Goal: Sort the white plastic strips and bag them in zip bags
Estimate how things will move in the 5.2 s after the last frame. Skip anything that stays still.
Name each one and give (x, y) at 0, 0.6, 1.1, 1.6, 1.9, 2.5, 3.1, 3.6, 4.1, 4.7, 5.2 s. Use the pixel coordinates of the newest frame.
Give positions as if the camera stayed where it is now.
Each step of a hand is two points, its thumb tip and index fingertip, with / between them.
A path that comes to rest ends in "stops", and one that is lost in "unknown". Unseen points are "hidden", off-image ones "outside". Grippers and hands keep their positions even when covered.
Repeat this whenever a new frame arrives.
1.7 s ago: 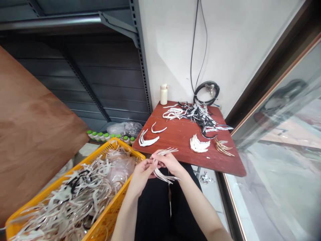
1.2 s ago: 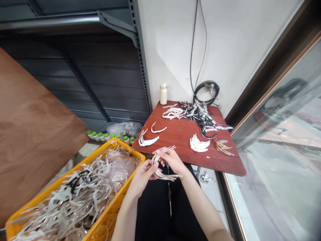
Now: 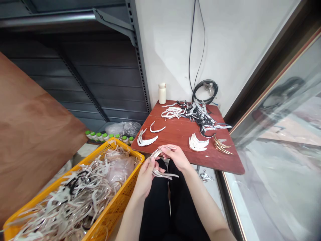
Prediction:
bunch of curved white plastic strips: (155, 157) (160, 162) (162, 157) (160, 156) (160, 160) (160, 160) (160, 154) (163, 149) (160, 146) (174, 148) (176, 149)
left hand: (155, 158)/(159, 158) (161, 160)/(161, 162) (165, 164)/(167, 162) (162, 165)/(163, 162) (163, 167)/(162, 169) (163, 165)/(163, 166) (159, 164)/(159, 160) (162, 160)/(162, 151) (155, 163)/(154, 151) unknown
right hand: (162, 149)/(159, 148) (159, 154)/(155, 153) (163, 151)/(160, 150) (158, 157)/(155, 157) (159, 154)/(157, 156) (158, 154)/(162, 158) (159, 155)/(158, 162) (160, 149)/(158, 148) (158, 146)/(156, 144) (175, 148)/(174, 148) (178, 146)/(176, 146)

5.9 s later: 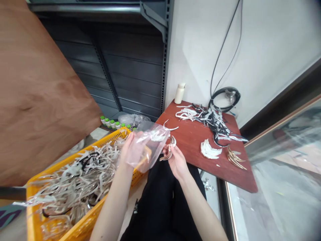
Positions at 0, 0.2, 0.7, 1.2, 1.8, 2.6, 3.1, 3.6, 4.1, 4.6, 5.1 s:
bunch of curved white plastic strips: (171, 145) (181, 148) (200, 149) (200, 151) (193, 152) (191, 155) (190, 154) (190, 154) (190, 154) (188, 155) (180, 155)
clear plastic zip bag: (147, 145) (156, 153) (174, 153) (176, 147) (172, 147) (168, 149) (167, 150) (168, 150) (167, 151) (166, 153) (159, 156)
left hand: (135, 133)/(138, 135) (140, 136)/(141, 138) (157, 142)/(155, 142) (190, 161)/(190, 153) (184, 155)/(180, 153) (178, 159)/(181, 156) (177, 162)/(180, 156) (176, 162)/(179, 157) (176, 164)/(179, 159) (174, 165)/(179, 163) (168, 168)/(172, 169)
right hand: (171, 146)/(168, 146) (179, 149)/(176, 147) (194, 150)/(193, 151) (194, 151)/(192, 152) (190, 154)/(185, 152) (188, 157)/(182, 153) (186, 158)/(181, 153) (185, 157)/(181, 153) (184, 158)/(180, 154) (181, 161)/(178, 156) (172, 165)/(170, 159)

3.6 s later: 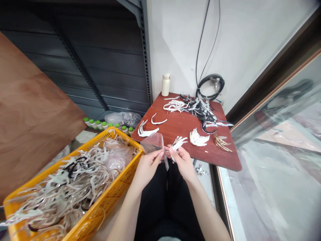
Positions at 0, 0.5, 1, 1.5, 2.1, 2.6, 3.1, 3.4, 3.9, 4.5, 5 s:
bunch of curved white plastic strips: (176, 145) (176, 146) (174, 146) (166, 148) (124, 157) (113, 174) (112, 182) (111, 189) (113, 187) (118, 183) (135, 169)
clear plastic zip bag: (154, 145) (154, 146) (152, 147) (145, 152) (103, 182) (80, 203) (69, 220) (68, 229) (67, 230) (87, 225) (111, 207)
left hand: (163, 155)/(166, 149) (162, 157)/(167, 151) (161, 159)/(167, 155) (156, 162)/(160, 163) (114, 185)/(118, 181) (99, 199)/(107, 195) (97, 215)/(105, 210) (98, 213)/(104, 211) (95, 219)/(100, 217) (105, 207)/(108, 206) (106, 196)/(106, 207)
right hand: (171, 149)/(168, 145) (170, 150)/(167, 146) (167, 154)/(165, 149) (158, 158)/(157, 153) (116, 177)/(118, 170) (104, 194)/(108, 182) (103, 205)/(108, 189) (102, 212)/(107, 194) (103, 210)/(110, 193) (112, 204)/(116, 189) (127, 190)/(130, 178)

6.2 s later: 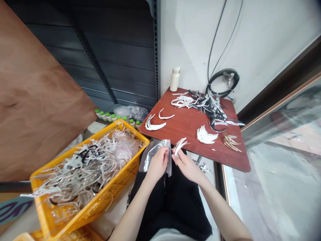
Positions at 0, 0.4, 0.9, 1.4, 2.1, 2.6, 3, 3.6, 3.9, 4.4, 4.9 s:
bunch of curved white plastic strips: (178, 147) (175, 150) (171, 152) (168, 153) (167, 154) (170, 161) stops
clear plastic zip bag: (155, 155) (154, 155) (154, 156) (155, 160) (165, 173) (164, 188) stops
left hand: (167, 154)/(170, 152) (174, 157)/(173, 157) (171, 154)/(172, 158) (168, 154)/(168, 160) (168, 158)/(168, 162) (174, 164)/(175, 165) (174, 162)/(173, 163) (172, 160)/(174, 162) (169, 159)/(170, 159) (167, 158)/(167, 155) (166, 159)/(167, 154)
right hand: (173, 155)/(171, 151) (173, 161)/(171, 158) (173, 159)/(167, 154) (170, 164)/(165, 157) (178, 157)/(179, 155) (175, 155)/(171, 154) (175, 155)/(174, 154) (173, 157)/(169, 156) stops

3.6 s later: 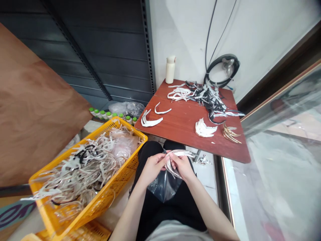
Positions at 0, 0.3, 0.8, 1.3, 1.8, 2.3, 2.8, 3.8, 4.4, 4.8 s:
left hand: (169, 157)/(172, 158) (167, 156)/(168, 156) (164, 155)/(164, 152) (164, 156)/(164, 151) (162, 154)/(162, 148) (166, 156)/(167, 150) (160, 151)/(160, 148) (162, 155)/(158, 155) (163, 154)/(162, 156) (159, 153)/(158, 151)

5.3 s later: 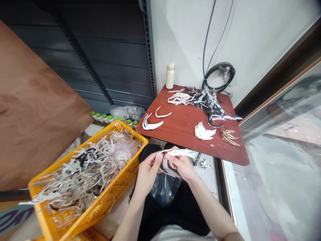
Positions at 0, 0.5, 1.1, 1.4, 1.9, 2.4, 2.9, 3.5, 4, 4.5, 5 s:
left hand: (162, 157)/(164, 152) (169, 167)/(172, 163) (163, 158)/(166, 159) (162, 158)/(164, 161) (162, 158)/(166, 160) (164, 158)/(167, 160) (167, 161)/(170, 159) (171, 162)/(173, 162) (166, 157)/(168, 159) (169, 166)/(166, 165) (166, 162)/(168, 157)
right hand: (167, 155)/(167, 155) (164, 161)/(162, 159) (163, 159)/(162, 153) (161, 159)/(161, 154) (164, 159)/(164, 153) (169, 154)/(167, 149) (176, 152)/(174, 150) (173, 152)/(170, 152) (171, 153)/(168, 152) (169, 161)/(164, 159) (173, 154)/(170, 151)

